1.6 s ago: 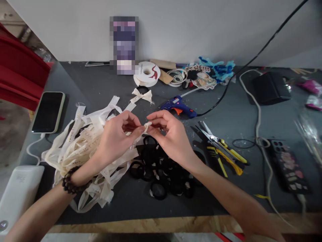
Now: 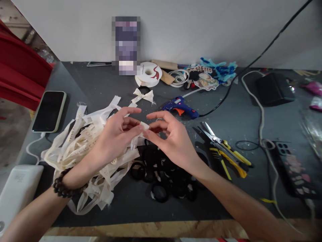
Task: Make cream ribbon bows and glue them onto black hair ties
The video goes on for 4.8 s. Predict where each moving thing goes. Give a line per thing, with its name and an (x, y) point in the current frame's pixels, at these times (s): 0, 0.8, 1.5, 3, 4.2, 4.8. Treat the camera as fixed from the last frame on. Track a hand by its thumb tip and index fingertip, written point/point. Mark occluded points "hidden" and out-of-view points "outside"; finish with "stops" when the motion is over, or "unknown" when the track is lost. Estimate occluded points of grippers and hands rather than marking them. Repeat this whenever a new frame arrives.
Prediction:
cream ribbon bow: (144, 128) (143, 132) (143, 134) (140, 131) (140, 134) (140, 134)
left hand: (145, 126)/(142, 112) (144, 131)/(138, 109) (143, 129)/(138, 106) (141, 128)/(140, 119) (141, 130)/(139, 117) (142, 131)/(141, 116)
right hand: (145, 132)/(147, 119) (143, 135)/(142, 123) (143, 133)/(143, 134) (145, 131)/(144, 133) (142, 134)/(141, 135) (141, 135)/(141, 135)

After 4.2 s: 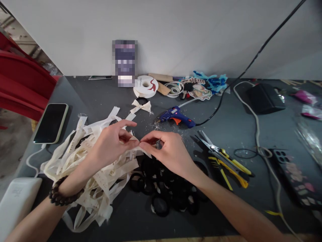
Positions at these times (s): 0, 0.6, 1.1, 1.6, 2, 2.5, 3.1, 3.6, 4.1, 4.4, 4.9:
cream ribbon bow: (139, 145) (139, 145) (139, 150) (142, 145) (142, 140) (137, 142) (137, 144) (137, 136) stops
left hand: (140, 141)/(138, 128) (141, 142)/(140, 127) (137, 144)/(142, 130) (147, 145)/(142, 127) (145, 140)/(140, 128) (142, 143)/(138, 136) (142, 147)/(138, 143) (140, 143)/(136, 130) (140, 140)/(135, 137) (137, 137)/(133, 136) (138, 137)/(131, 137)
right hand: (141, 145)/(140, 145) (140, 146)/(140, 146) (141, 149)/(140, 151) (143, 142)/(144, 144) (142, 140)/(143, 135) (142, 144)/(139, 137) (142, 139)/(141, 133) (145, 132)/(146, 125) (142, 137)/(145, 126) (138, 141)/(146, 121) (140, 140)/(144, 122)

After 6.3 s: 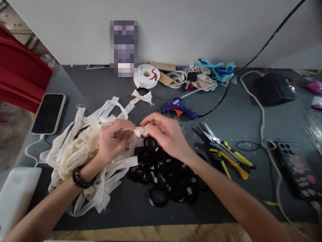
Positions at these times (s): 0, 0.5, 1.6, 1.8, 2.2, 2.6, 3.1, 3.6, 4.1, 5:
cream ribbon bow: (138, 132) (143, 140) stops
blue hot glue gun: (178, 107) (175, 106) (186, 92) (190, 86) (168, 107) (179, 102) (173, 105) (164, 111) stops
left hand: (132, 131)/(135, 130) (138, 137)/(143, 140) (139, 134)/(142, 139) (138, 134)/(141, 139) (138, 143)/(143, 145) (138, 140)/(143, 143) (137, 140)/(143, 143) (139, 142)/(142, 145) stops
right hand: (146, 127)/(144, 126) (170, 111)/(183, 107) (186, 100)/(196, 89) (191, 95)/(197, 86) (164, 116)/(172, 110) (178, 110)/(186, 105) (174, 113)/(180, 110) (170, 118)/(173, 115) stops

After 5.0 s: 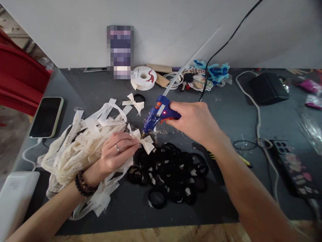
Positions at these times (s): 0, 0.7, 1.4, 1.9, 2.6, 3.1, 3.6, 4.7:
blue hot glue gun: (161, 112) (161, 113) (173, 105) (171, 108) (171, 109) (171, 108) stops
white ribbon spool: (144, 77) (144, 77) (144, 77) (144, 77) (144, 77) (144, 77) (144, 77) (154, 89)
right hand: (168, 118)/(170, 118) (166, 119)/(169, 117) (172, 112)/(181, 108) (171, 112)/(179, 111) (174, 108)/(180, 106) (172, 109)/(176, 105) (153, 96)/(154, 88) (160, 99)/(154, 92)

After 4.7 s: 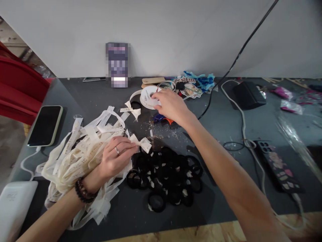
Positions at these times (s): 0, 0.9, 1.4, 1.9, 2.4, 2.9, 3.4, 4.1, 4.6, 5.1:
cream ribbon bow: (141, 144) (140, 143) (140, 142) (139, 144) (140, 147) (136, 137) (136, 150) (143, 155) stops
white ribbon spool: (150, 97) (145, 91) stops
black hair tie: hidden hidden hidden hidden hidden (145, 147) (149, 147) (161, 141) (155, 148) (151, 145)
left hand: (134, 148)/(140, 150) (133, 147)/(139, 150) (132, 147)/(138, 150) (130, 145)/(136, 147) (131, 149)/(136, 150) (127, 135)/(130, 140) (127, 141)/(130, 152) (138, 156)/(139, 160) (137, 154)/(137, 158) (135, 155)/(137, 158)
right hand: (156, 106)/(150, 100) (144, 99)/(141, 101) (152, 101)/(147, 94) (147, 132)/(143, 136) (149, 138)/(147, 138) (167, 124)/(165, 122) (152, 145)/(144, 140) (148, 134)/(151, 141) (143, 150)/(144, 147) (142, 150)/(140, 149)

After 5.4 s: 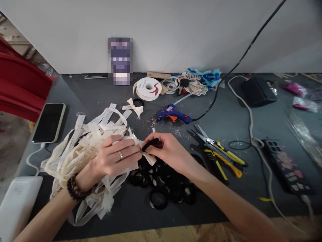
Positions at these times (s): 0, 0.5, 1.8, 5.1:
cream ribbon bow: (144, 153) (145, 155) (137, 149) (137, 149)
black hair tie: (151, 144) (153, 146) (143, 146) (143, 146)
smartphone with lit timer screen: (121, 61) (121, 61) (121, 61) (122, 86)
left hand: (138, 154)/(141, 157) (137, 158)/(143, 162) (134, 82)/(106, 66) (118, 84)/(119, 80)
right hand: (143, 149)/(143, 148) (145, 156)/(144, 153) (149, 129)/(147, 128) (129, 75)/(127, 75)

